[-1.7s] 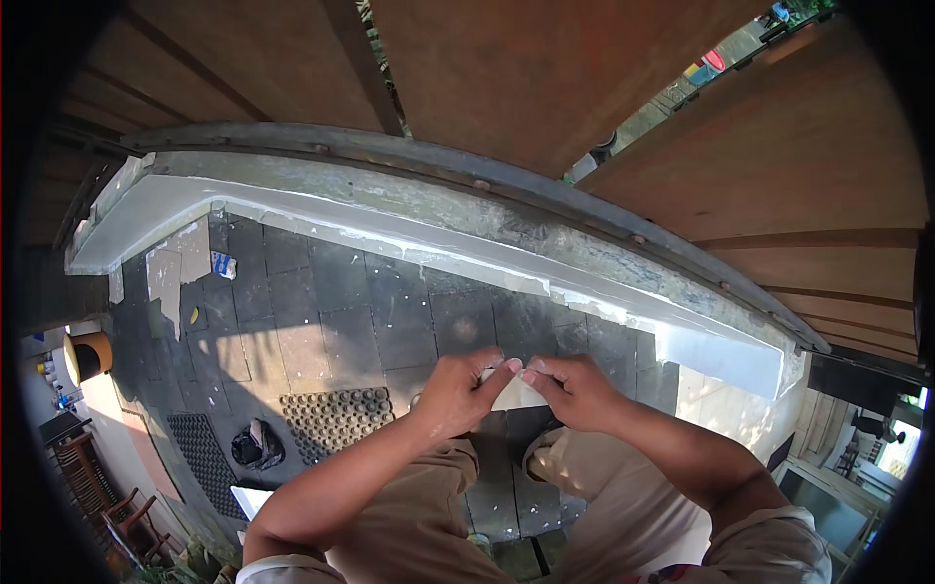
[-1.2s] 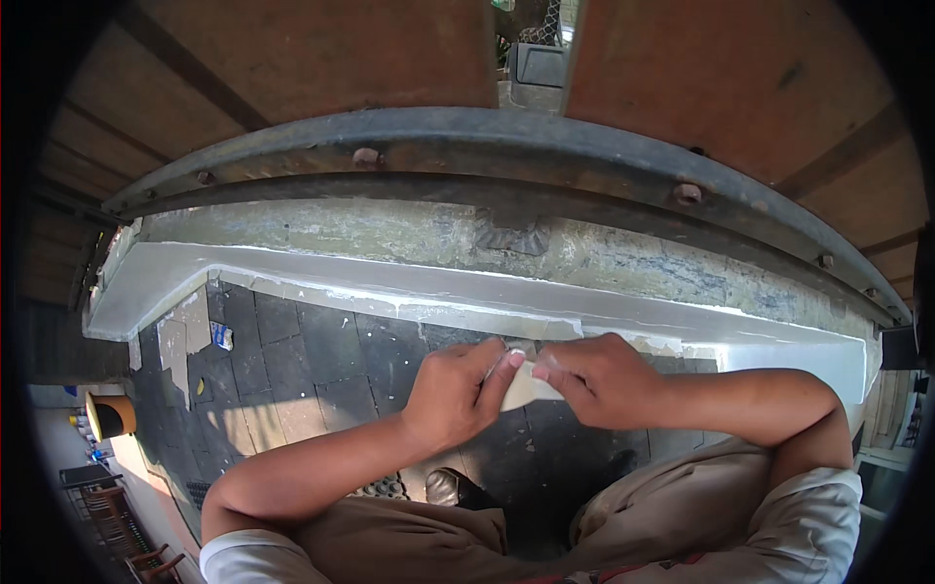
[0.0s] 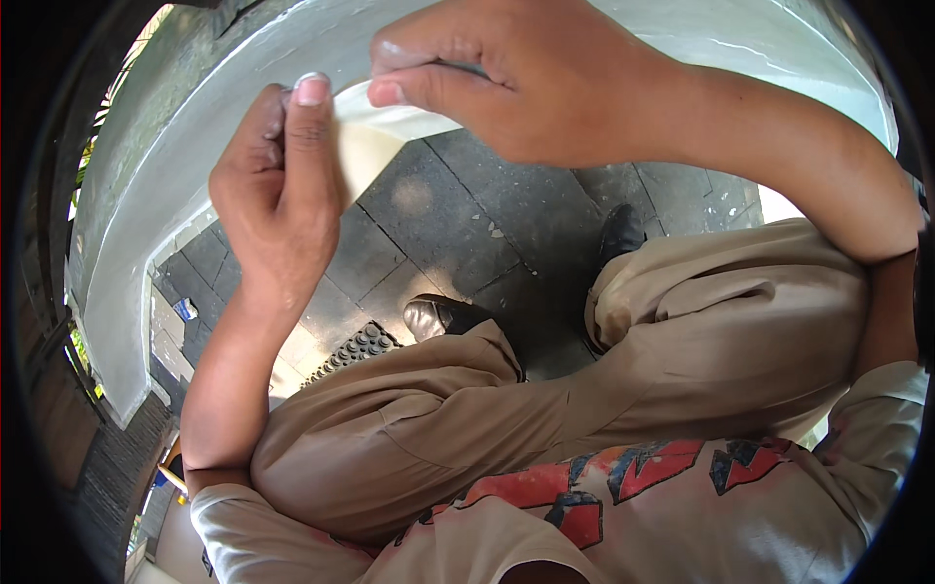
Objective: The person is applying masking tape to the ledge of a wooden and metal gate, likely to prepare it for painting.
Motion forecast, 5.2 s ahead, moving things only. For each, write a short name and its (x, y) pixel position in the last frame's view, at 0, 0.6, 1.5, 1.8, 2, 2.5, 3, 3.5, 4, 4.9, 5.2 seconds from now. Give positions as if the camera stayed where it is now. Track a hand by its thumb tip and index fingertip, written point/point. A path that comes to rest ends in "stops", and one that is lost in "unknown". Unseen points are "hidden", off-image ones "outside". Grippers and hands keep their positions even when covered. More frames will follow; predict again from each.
roll of masking tape: (365, 153) (394, 197) (448, 173) (457, 158) (459, 163) (470, 143) (421, 156) (427, 179) (409, 178) (378, 213) (378, 213)
strip of masking tape: hidden hidden hidden hidden hidden hidden (475, 115) (460, 126) outside (288, 75) (284, 35)
small gray handheld tool: (465, 67) (511, 113) (507, 107) (505, 103) (507, 90) (551, 94) (513, 74) (535, 94) outside hidden hidden
left hand: (315, 80)/(314, 152) (346, 115)/(334, 181) (521, 383)/(567, 398) (528, 379)/(565, 398) (520, 369)/(555, 380) (435, 206)/(418, 167) (403, 119)/(395, 166) (385, 127)/(390, 179) (435, 212)/(416, 195) (273, 106)/(253, 96) (250, 90)/(229, 85)
right hand: (391, 82)/(464, 77) (442, 108)/(508, 112) (476, 123)/(548, 134) (468, 136)/(534, 153) (470, 125)/(534, 138) (511, 137)/(533, 131) (451, 107)/(487, 109) (458, 119)/(501, 125) outside (384, 43)/(307, 55) (356, 16)/(267, 3)

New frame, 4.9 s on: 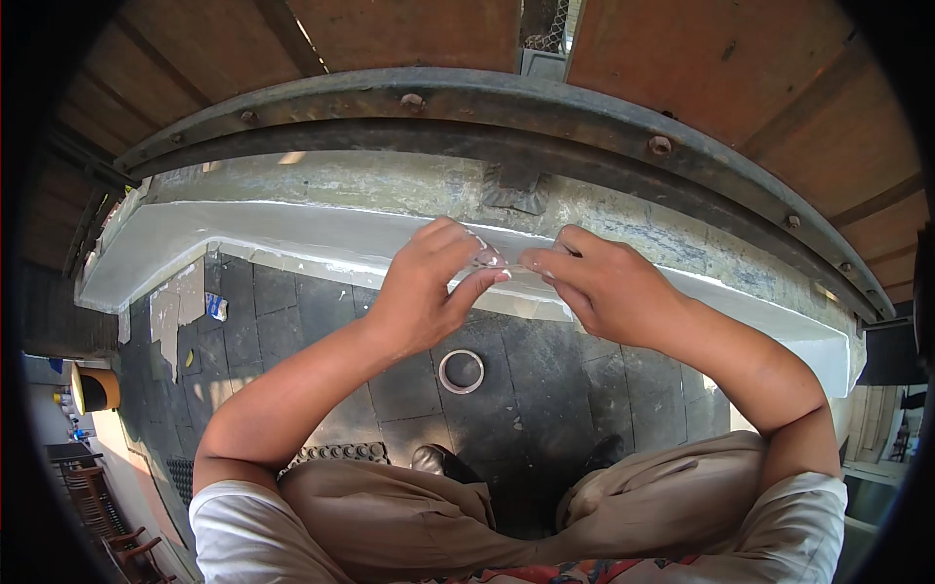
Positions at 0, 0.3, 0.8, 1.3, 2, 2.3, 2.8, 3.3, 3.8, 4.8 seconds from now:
strip of masking tape: (514, 267) (526, 244) (516, 228) (519, 217) (521, 201) stops
left hand: (498, 278)/(491, 262) (483, 252)/(482, 242) (465, 225)/(471, 211) (468, 210)/(474, 193) (473, 203)/(472, 178) (480, 201)/(478, 182) (487, 172)/(477, 179) (486, 205)/(468, 172) (475, 200)/(473, 172) (482, 194)/(472, 182)
right hand: (564, 286)/(531, 266) (559, 261)/(534, 219) (563, 243)/(549, 223) (569, 230)/(557, 214) (563, 207)/(562, 200) (557, 204)/(567, 203) (562, 196)/(575, 209) (543, 214)/(570, 201) (553, 220)/(571, 205) (564, 211)/(566, 201)

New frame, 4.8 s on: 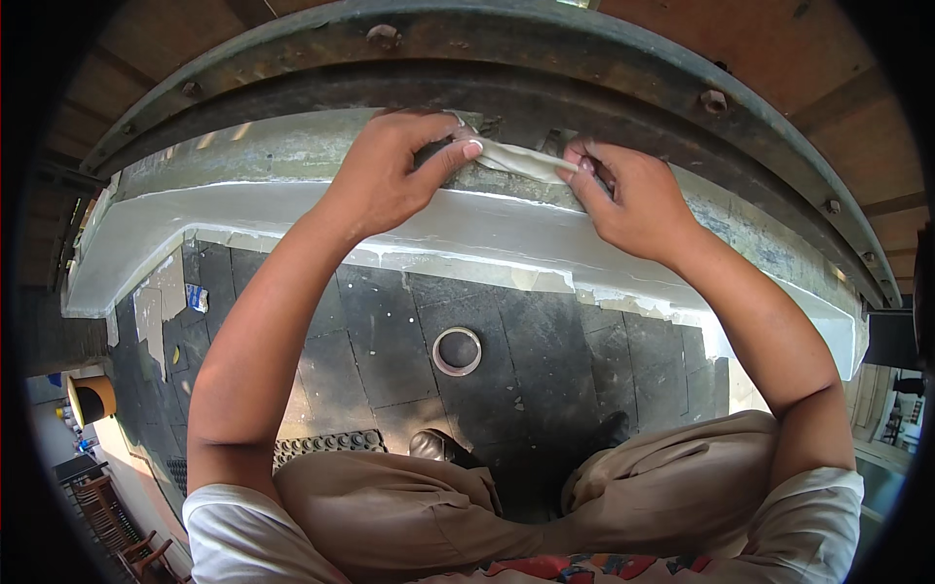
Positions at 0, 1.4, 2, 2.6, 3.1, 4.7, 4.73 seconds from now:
left hand: (475, 156)/(462, 142) (466, 136)/(438, 121) (488, 161)/(468, 146) (482, 142)/(458, 137) (512, 177)/(472, 145) (507, 210)/(469, 152) (511, 209)/(470, 149)
right hand: (572, 175)/(572, 163) (569, 166)/(579, 155) (551, 162)/(577, 163) (556, 148)/(566, 154) (554, 172)/(574, 152) (577, 216)/(567, 162) (577, 217)/(567, 161)

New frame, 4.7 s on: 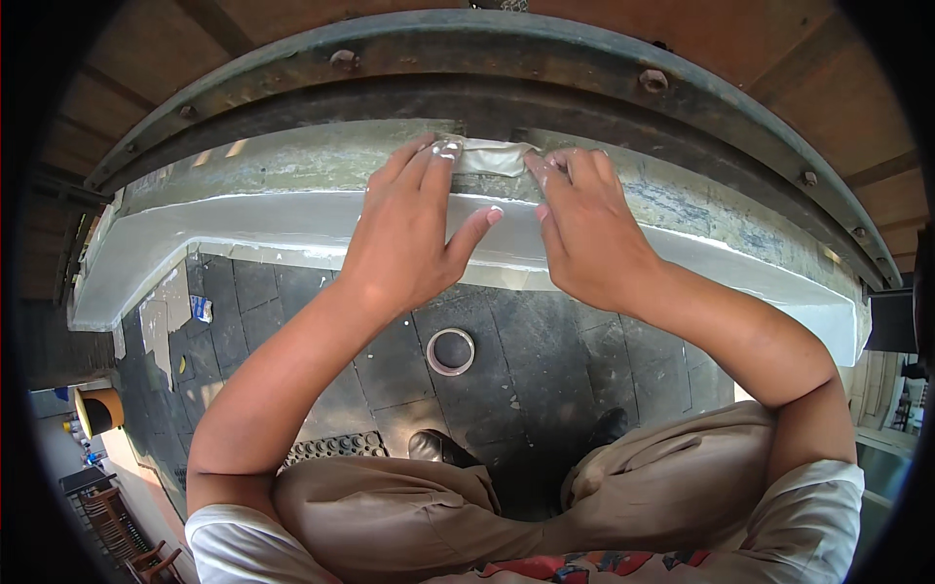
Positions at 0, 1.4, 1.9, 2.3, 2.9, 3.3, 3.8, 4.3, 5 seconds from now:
roll of masking tape: (450, 352) (450, 352) (450, 352) (450, 352) (450, 352) (460, 321) (493, 278) (501, 282) (549, 292)
small gray handheld tool: hidden hidden hidden hidden (553, 279) (560, 287) (571, 300) hidden hidden
left hand: (486, 209)/(445, 154) (438, 176)/(437, 160) (434, 161)/(428, 145) (411, 196)/(431, 168) (402, 343)/(398, 317) (445, 352)/(447, 331) (487, 327)/(476, 297) (481, 321)/(477, 303) (508, 324)/(505, 305)
right hand: (552, 213)/(540, 160) (572, 191)/(536, 146) (548, 183)/(553, 148) (551, 213)/(533, 156) (544, 311)/(516, 294) (524, 356)/(512, 301) (524, 316)/(531, 261) (542, 291)/(545, 266) (586, 295)/(586, 245)

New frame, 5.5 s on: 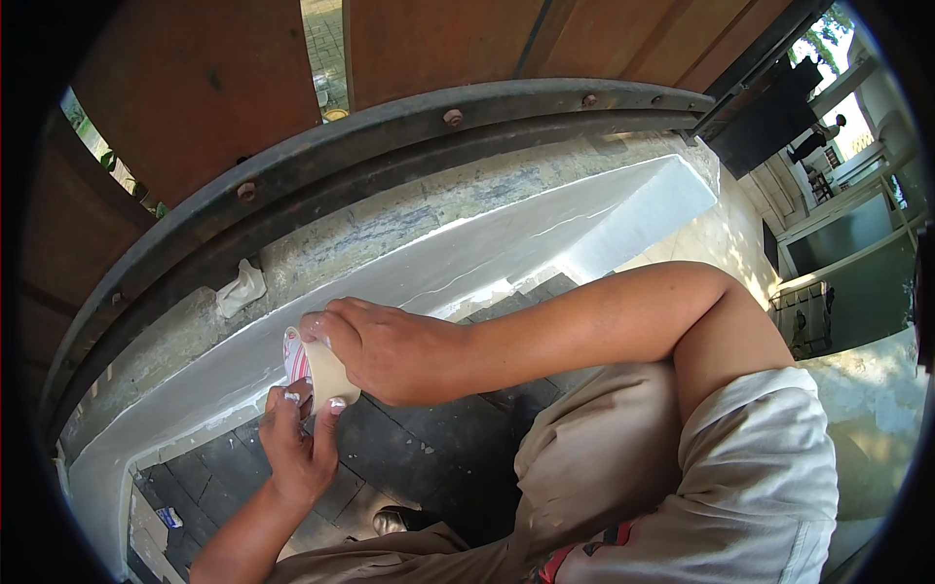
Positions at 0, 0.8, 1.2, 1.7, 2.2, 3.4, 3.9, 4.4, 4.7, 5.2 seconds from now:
roll of masking tape: (320, 369) (339, 380) (329, 388) (342, 394) (325, 392) (339, 431) (356, 418) (348, 458) stops
strip of masking tape: hidden hidden (346, 362) (347, 360) (347, 345) (365, 408) (379, 292) (316, 239) (313, 228) (265, 226)
left hand: (331, 402)/(315, 389) (359, 401)/(334, 382) (344, 392)/(318, 369) (352, 390)/(329, 389) (337, 376)/(313, 391) (308, 396)/(296, 383) (378, 433)/(378, 417) (234, 341)/(226, 342) (207, 298)/(199, 281) unknown
right hand: (350, 367)/(311, 323) (370, 354)/(368, 348) (361, 368)/(364, 357) (346, 355)/(363, 338) (358, 326)/(376, 304) (376, 400)/(380, 401) (363, 288)/(353, 281) (322, 237)/(332, 240) (314, 230)/(332, 221) (272, 240)/(285, 235)

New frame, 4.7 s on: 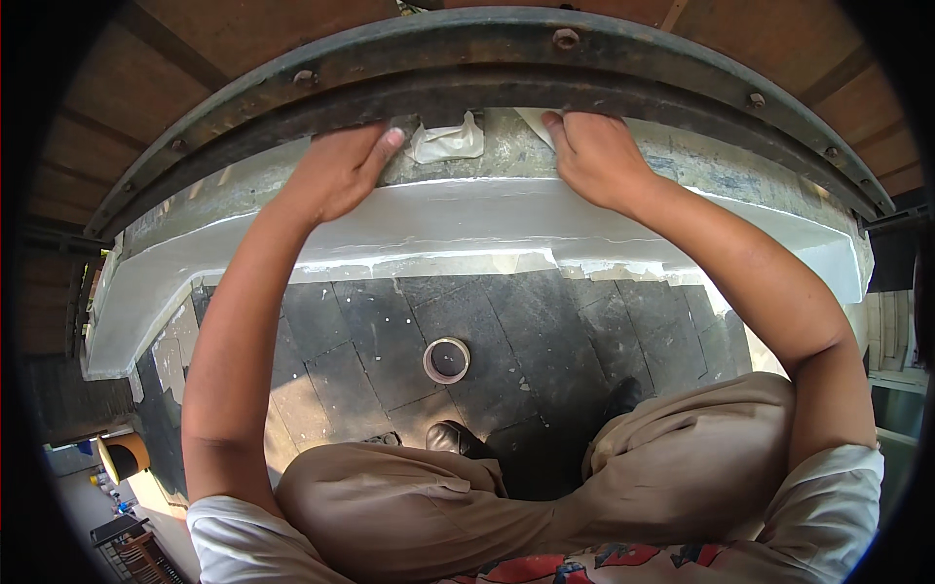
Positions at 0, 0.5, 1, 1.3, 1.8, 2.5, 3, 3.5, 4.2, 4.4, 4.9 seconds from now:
strip of masking tape: (535, 123) (481, 99) (509, 118) (513, 116) (494, 108) (492, 105) (489, 105) (491, 114) (470, 120) (475, 123) (467, 125)
right hand: (539, 124)/(554, 125) (486, 114)/(494, 117) (487, 157)/(511, 103) (514, 139)/(526, 122) (527, 125)/(533, 136) (523, 127)/(530, 137) (517, 124)/(529, 135) (509, 133)/(520, 136) (476, 145)/(486, 142) (480, 144)/(490, 141) (468, 149)/(473, 141)

